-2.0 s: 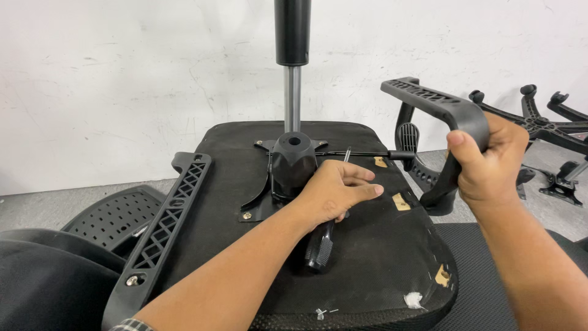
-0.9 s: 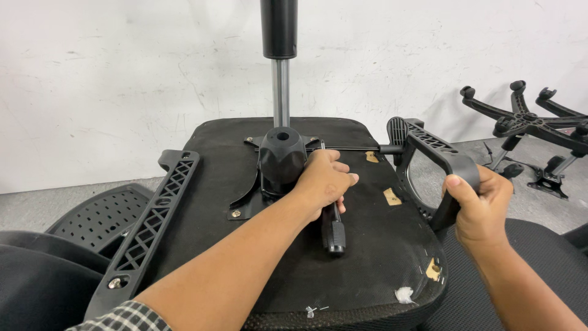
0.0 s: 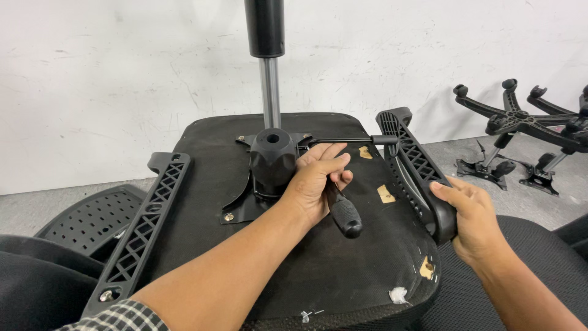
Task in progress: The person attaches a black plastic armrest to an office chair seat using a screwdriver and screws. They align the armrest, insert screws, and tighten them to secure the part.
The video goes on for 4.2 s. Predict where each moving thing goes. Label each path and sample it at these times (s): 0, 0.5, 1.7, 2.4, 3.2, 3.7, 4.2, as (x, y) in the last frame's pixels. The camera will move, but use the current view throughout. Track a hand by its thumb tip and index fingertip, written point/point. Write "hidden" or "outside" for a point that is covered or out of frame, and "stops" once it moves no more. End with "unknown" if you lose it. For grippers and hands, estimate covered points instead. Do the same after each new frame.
black plastic lattice armrest: (419, 164) (420, 165) (388, 171) (380, 176) (373, 173) (364, 166) (370, 170)
black-handled screwdriver: (331, 191) (328, 181) (319, 177) (315, 172) (316, 172) (310, 165) (313, 167)
black chair seat with gas lift: (289, 211) (290, 207) (284, 205) (282, 206) (283, 204) (277, 201) (277, 198)
left hand: (347, 157)/(345, 142) (341, 143)/(346, 137) (328, 130)/(335, 135) (326, 128)/(329, 133) (327, 130)/(324, 137) (318, 127)/(312, 133) (322, 131)/(323, 131)
right hand: (436, 184)/(422, 184) (447, 188)/(443, 197) (437, 196)/(415, 196) (437, 221)/(415, 202) (395, 213)/(398, 204) (385, 210)/(383, 190) (383, 218)/(384, 193)

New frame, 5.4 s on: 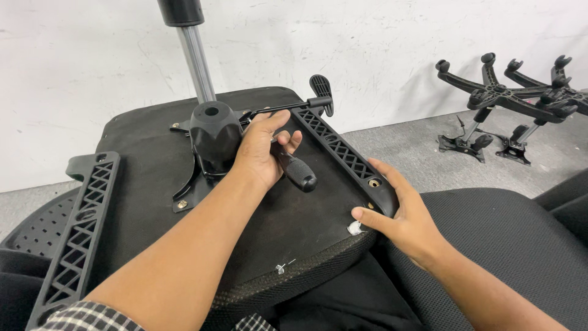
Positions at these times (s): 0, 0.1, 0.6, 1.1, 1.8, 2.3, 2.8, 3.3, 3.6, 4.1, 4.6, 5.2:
black plastic lattice armrest: (337, 147) (338, 148) (333, 149) (336, 149) (365, 190) stops
black-handled screwdriver: (279, 154) (280, 154) (279, 154) (284, 165) (296, 152) (307, 137) (302, 142) (299, 144) (300, 143) (289, 140) (269, 125) (244, 132)
black chair seat with gas lift: (239, 186) (241, 186) (238, 186) (240, 187) (242, 188) (242, 188) (242, 188) (238, 191) (240, 191) (239, 197) (233, 194) (226, 194)
left hand: (285, 111)/(284, 109) (287, 113)/(286, 109) (285, 112)/(281, 112) (291, 121)/(286, 127) (298, 111)/(289, 103) (321, 129)/(302, 109) (262, 114)/(252, 115) (250, 120)/(227, 117) (245, 127)/(229, 116) (243, 136)/(229, 121) (241, 131)/(229, 120) (221, 157)/(210, 109)
right hand: (354, 211)/(366, 164) (357, 208)/(369, 169) (353, 195)/(380, 172) (351, 195)/(367, 163) (308, 179)/(304, 144) (318, 158)/(309, 134) (318, 161)/(306, 139) (316, 165)/(304, 142) (314, 163)/(304, 142) (305, 158)/(294, 138) (285, 142)/(271, 122) (268, 154)/(253, 130)

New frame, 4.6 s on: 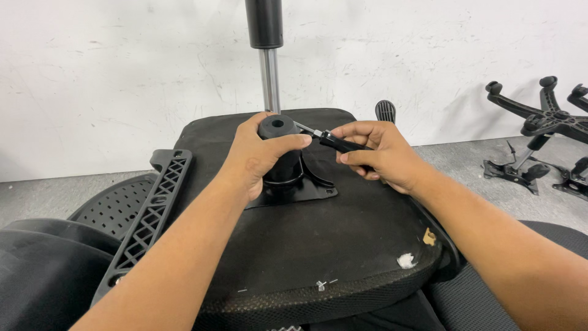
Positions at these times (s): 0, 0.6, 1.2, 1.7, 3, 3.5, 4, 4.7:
black-handled screwdriver: (329, 140) (307, 145) (287, 185) (261, 192) (213, 196) (170, 198) (123, 226) (112, 248)
black chair seat with gas lift: (288, 202) (283, 203) (239, 216) stops
left hand: (306, 144)/(293, 132) (288, 167)/(278, 121) (244, 186)/(248, 192) (219, 199)/(228, 199) (89, 228)/(109, 210) (64, 239)/(92, 220) (55, 284)/(72, 262) outside
right hand: (343, 157)/(331, 137) (328, 168)/(315, 144) (306, 202)/(291, 181) (288, 204)/(260, 186) (238, 202)/(222, 188) (189, 186)/(185, 160) (135, 207)/(128, 182) (123, 239)/(114, 208)

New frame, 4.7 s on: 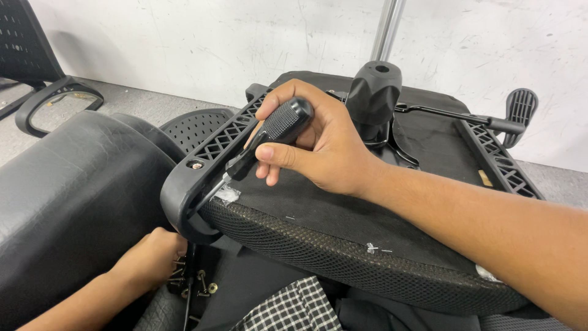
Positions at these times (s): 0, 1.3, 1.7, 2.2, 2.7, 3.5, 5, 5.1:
black-handled screwdriver: (252, 154) (300, 97) (330, 87) (373, 54) (406, 47) (449, 71) (575, 167) (575, 169)
small brass screw: hidden (217, 100) (261, 116) (273, 127) (319, 117) (464, 169) (499, 169) (505, 170)
left hand: (177, 255)/(182, 254) (221, 111)/(222, 102) (275, 121)/(286, 113) (266, 120)/(278, 118) (328, 113)/(335, 111) (467, 175)/(483, 166) (511, 177)/(515, 177) (515, 178)/(519, 180)
right hand: (263, 150)/(263, 119) (317, 77)/(324, 51) (351, 56)/(363, 35) (402, 19)/(412, 13) (453, 7)/(458, 17) (495, 44)/(500, 41) outside outside

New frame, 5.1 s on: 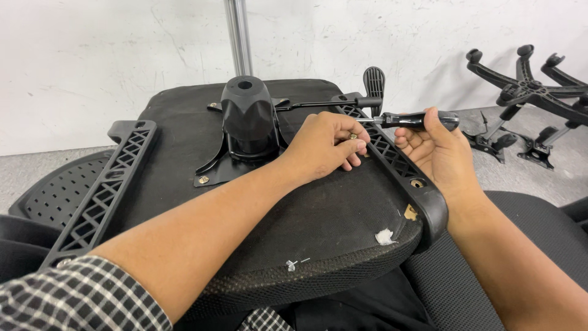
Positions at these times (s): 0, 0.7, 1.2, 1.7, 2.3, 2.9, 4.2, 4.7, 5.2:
black plastic lattice armrest: (384, 147) (384, 147) (384, 147) (378, 146) (373, 142) (371, 138) (379, 147) stops
black-handled screwdriver: (399, 120) (389, 131) (381, 133) (360, 135) (347, 122) (340, 110) (349, 105) (371, 103) (394, 106)
left hand: (362, 142)/(366, 142) (351, 132)/(347, 144) (360, 143)/(336, 165) (345, 159)/(316, 161) (334, 141)/(315, 146) (332, 127)/(315, 134) (339, 120)/(321, 143) (359, 119)/(330, 145) (370, 127)/(351, 152)
right hand: (434, 106)/(422, 119) (426, 117)/(422, 115) (414, 117)/(410, 117) (386, 203)/(391, 164) (390, 187)/(390, 162) (391, 174)/(389, 151) (414, 167)/(412, 161) (384, 160)/(376, 136) (396, 94)/(373, 107)

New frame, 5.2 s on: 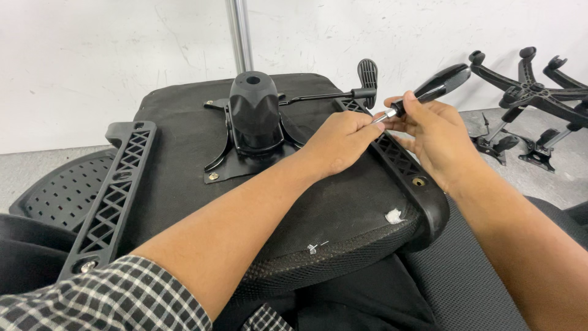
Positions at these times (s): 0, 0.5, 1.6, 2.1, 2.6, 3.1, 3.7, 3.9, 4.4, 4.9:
black plastic lattice armrest: (386, 143) (386, 143) (389, 140) (383, 136) (384, 137) (384, 139) (379, 136) (378, 134) (376, 123) (375, 119)
black-handled screwdriver: (406, 106) (438, 104) (424, 110) (424, 114) (432, 139) (458, 185) (451, 183) (451, 186) (448, 193) (442, 183)
left hand: (382, 125)/(362, 150) (354, 124)/(368, 123) (371, 142)/(372, 119) (367, 139)/(366, 126) (389, 172)/(361, 141) (384, 175)/(363, 122) (384, 178)/(352, 135) (386, 175)/(354, 129) (385, 166)/(354, 113) (385, 157)/(352, 104)
right hand: (409, 94)/(385, 107) (459, 83)/(437, 95) (402, 115)/(395, 112) (398, 119)/(391, 113) (406, 143)/(392, 132) (422, 184)/(422, 164) (400, 203)/(415, 167) (401, 196)/(420, 170) (405, 184)/(424, 176) (405, 171)/(421, 168)

